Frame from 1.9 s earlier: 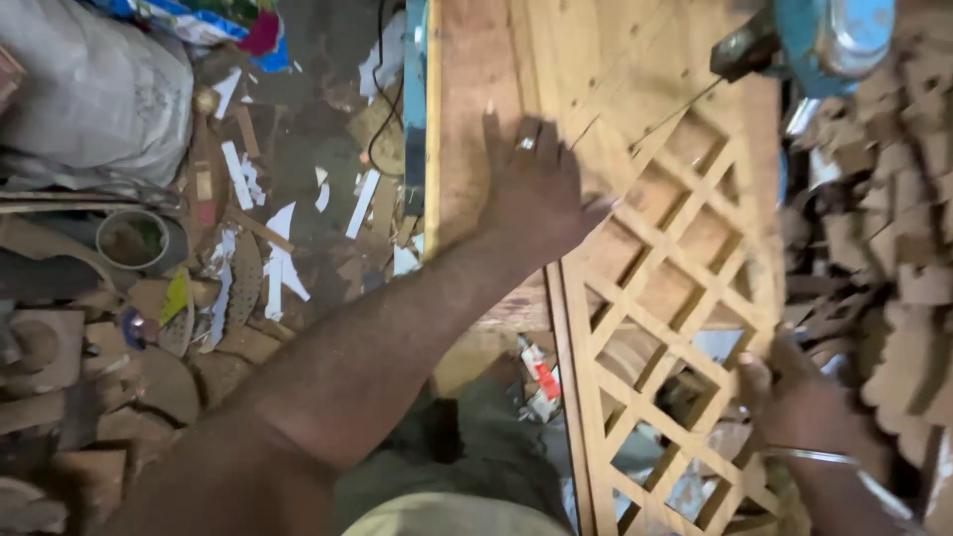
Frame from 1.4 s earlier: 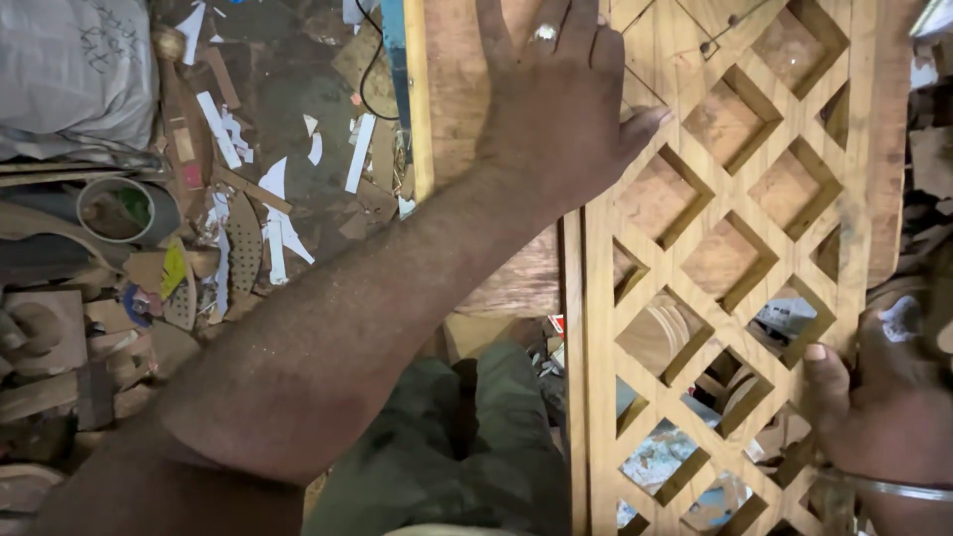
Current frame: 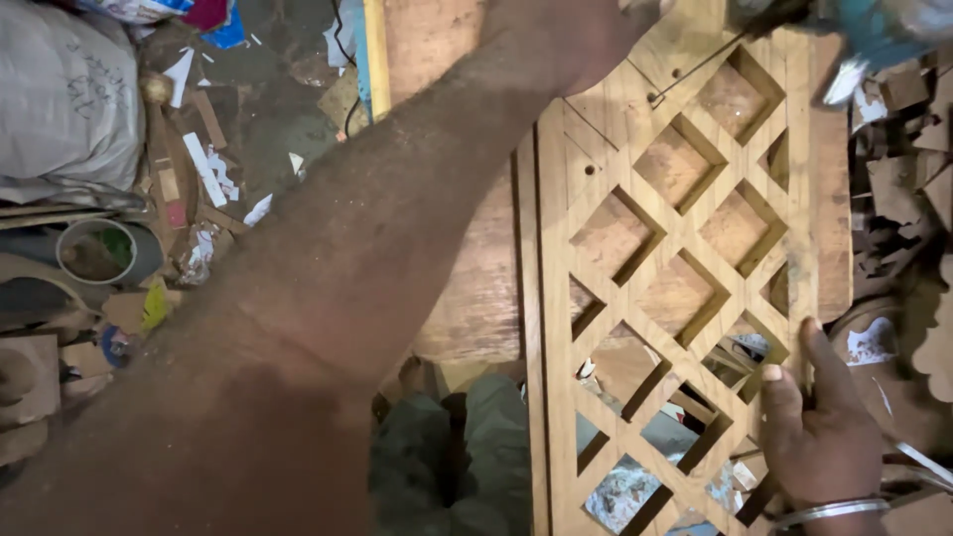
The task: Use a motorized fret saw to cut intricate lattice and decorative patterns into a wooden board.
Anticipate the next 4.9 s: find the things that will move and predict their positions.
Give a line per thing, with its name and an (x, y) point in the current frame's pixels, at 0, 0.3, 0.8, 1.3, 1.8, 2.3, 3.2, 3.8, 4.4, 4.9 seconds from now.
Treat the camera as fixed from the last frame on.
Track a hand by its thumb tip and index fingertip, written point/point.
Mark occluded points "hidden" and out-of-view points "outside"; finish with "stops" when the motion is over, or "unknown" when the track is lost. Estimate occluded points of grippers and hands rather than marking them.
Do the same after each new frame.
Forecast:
wooden board with diamond lattice pattern: (670, 141) (671, 140) (673, 136) (672, 131) (679, 119) (667, 109) (646, 65) (634, 65) (655, 67) (657, 97)
left hand: outside (671, 3)/(616, 4) (679, 6)/(601, 57) (663, 10)/(587, 33) (622, 43)/outside (596, 96)/outside (588, 229)/(545, 157) (567, 177)/(559, 79) outside outside
right hand: (769, 371)/(818, 327) (765, 370)/(813, 330) (767, 366)/(812, 328) (795, 335)/(833, 296) (839, 274)/(861, 233) (876, 177)/(879, 132) outside outside (757, 31)/outside (728, 121)/(786, 51)

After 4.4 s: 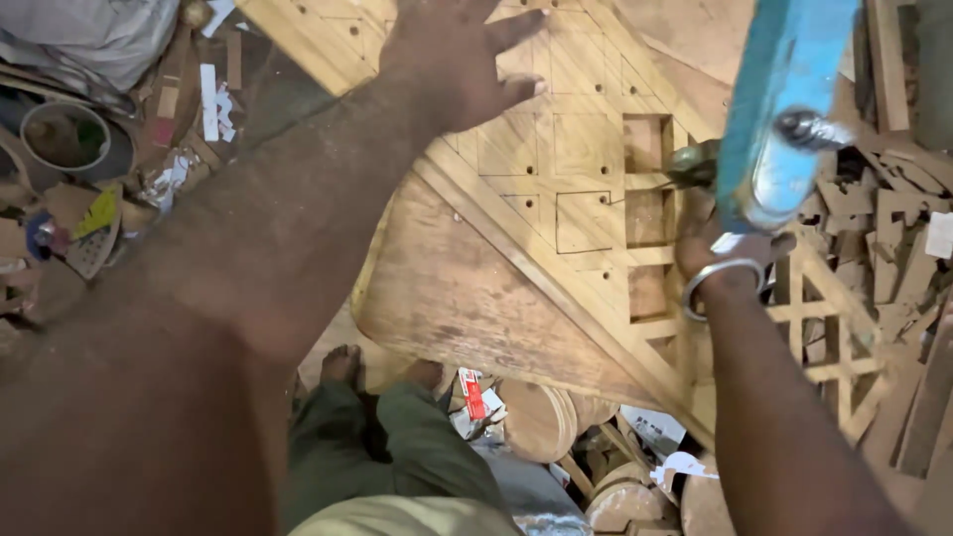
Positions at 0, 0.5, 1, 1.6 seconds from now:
wooden board with diamond lattice pattern: (616, 185) (611, 209) (605, 231) (585, 233)
left hand: (539, 87)/(538, 13) (552, 76)/(546, 15) (563, 105)/(565, 37) (559, 107)/(564, 40)
right hand: (700, 186)/(744, 170) (661, 247)/(716, 210) (632, 292)/(674, 248) (607, 295)/(648, 255)

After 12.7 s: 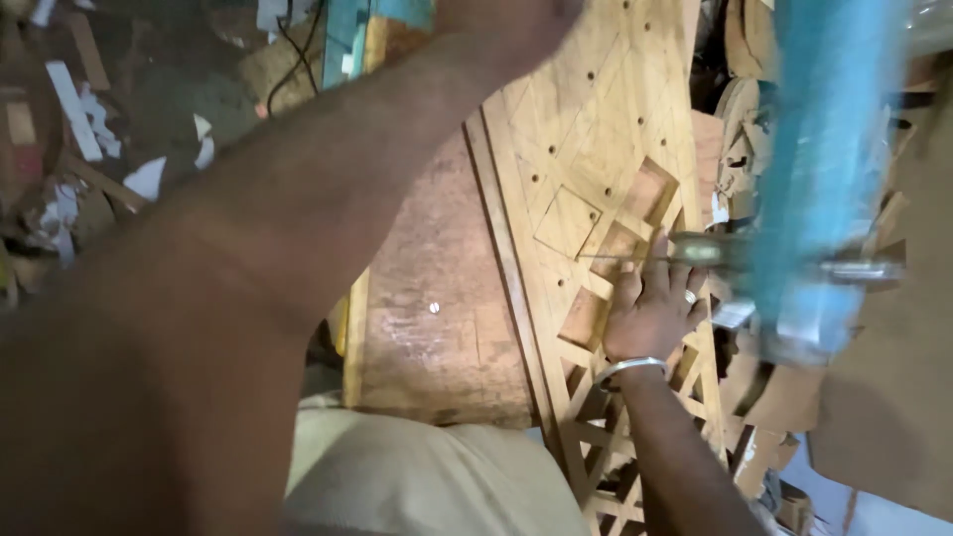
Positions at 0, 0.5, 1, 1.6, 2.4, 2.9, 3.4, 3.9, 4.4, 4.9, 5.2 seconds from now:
wooden board with diamond lattice pattern: (614, 213) (613, 215) (609, 203) (602, 199) (597, 198) (594, 196) (599, 200) (617, 211) (625, 200) (650, 195) (651, 198)
right hand: (627, 272)/(651, 259) (628, 274)/(649, 263) (632, 267)/(648, 270) (628, 256)/(639, 251) (622, 256)/(638, 241) (618, 252)/(644, 230) (622, 254)/(641, 241) (560, 356)/(563, 319) (554, 361)/(619, 314) (580, 340)/(622, 321) (584, 342)/(626, 325)

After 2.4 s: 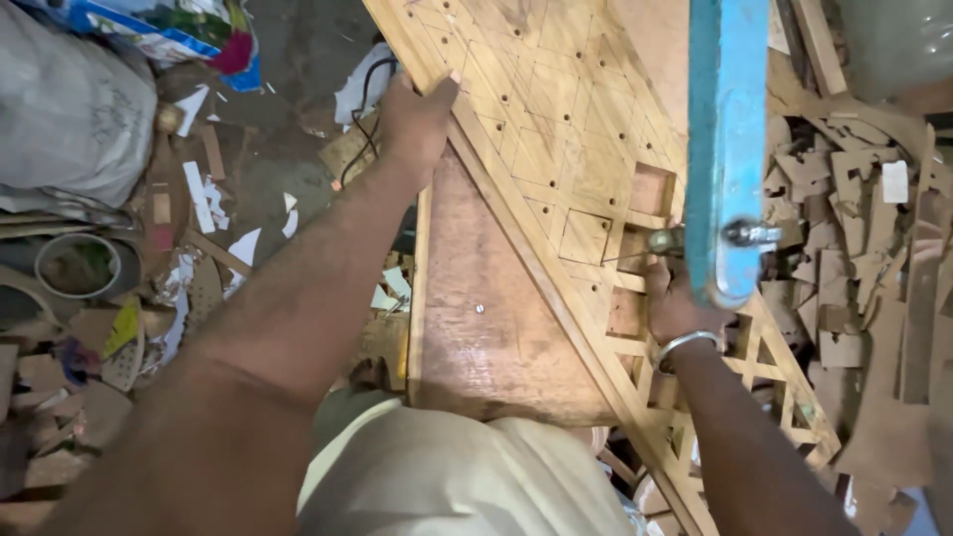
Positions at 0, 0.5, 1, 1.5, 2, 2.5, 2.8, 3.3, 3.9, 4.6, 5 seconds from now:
wooden board with diamond lattice pattern: (621, 214) (618, 214) (623, 216) (629, 218) (637, 210) (664, 205) (666, 207) (664, 208) (659, 213) (671, 221) (677, 233)
small diamond-shaped wooden cutout: hidden (583, 240) (583, 240) hidden hidden hidden hidden hidden (460, 244) (529, 331) (555, 381)
left hand: (456, 78)/(445, 72) (447, 76)/(441, 72) (452, 76)/(430, 71) (448, 78)/(423, 69) (460, 87)/(432, 75) (484, 174)/(470, 116) (556, 245)/(557, 192) (585, 239)/(584, 192) (471, 278)/(462, 204) (502, 313)/(542, 333) (534, 347)/(570, 401)
right hand: (656, 265)/(672, 252) (652, 263)/(676, 241) (658, 265)/(676, 252) (602, 352)/(600, 318) (602, 364)/(657, 315) (624, 343)/(661, 322) (628, 346)/(666, 326) (632, 349)/(668, 323) (630, 354)/(668, 326) (619, 360)/(636, 318) (583, 424)/(604, 367)

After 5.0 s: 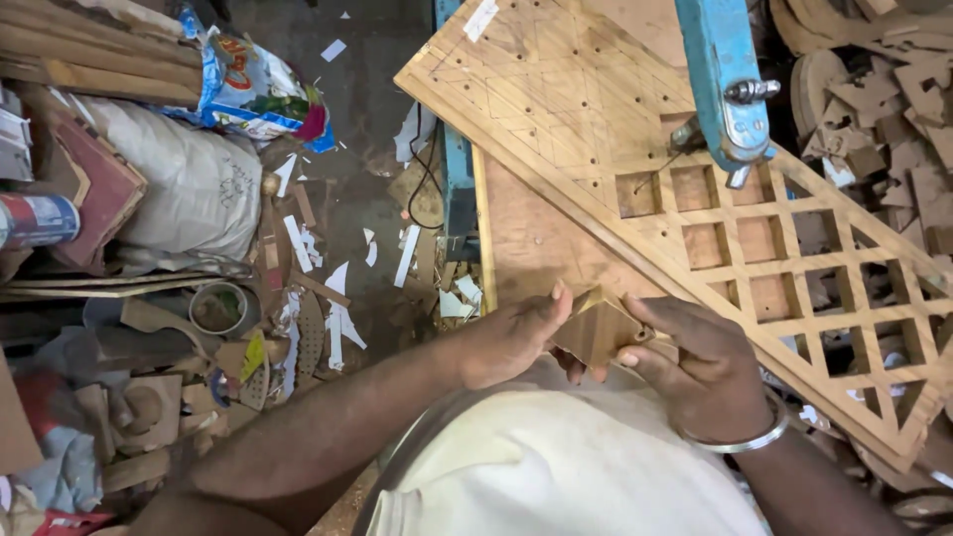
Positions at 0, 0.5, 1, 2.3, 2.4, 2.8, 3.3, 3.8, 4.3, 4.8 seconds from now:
wooden board with diamond lattice pattern: (664, 164) (664, 164) (664, 164) (641, 177) (642, 173) (663, 165) (651, 156) (641, 162) (634, 167) (627, 159)
small diamond-shaped wooden cutout: (599, 331) (605, 338) (616, 343) hidden hidden hidden hidden hidden hidden hidden
left hand: (556, 285)/(611, 340) (564, 292)/(623, 346) (580, 335)/(617, 356) (581, 291)/(561, 224) (592, 276)/(565, 215) (610, 222)/(573, 174) (605, 226)/(560, 166) (597, 256)/(556, 188) (446, 154)/(432, 143) (425, 109)/(442, 115)
right hand: (626, 357)/(630, 298) (640, 362)/(651, 328) (654, 351)/(654, 323) (837, 280)/(874, 254) (833, 287)/(871, 267) (815, 361)/(845, 335) (795, 373)/(833, 342) (810, 323)/(835, 275) (651, 240)/(690, 209) (642, 232)/(686, 203)

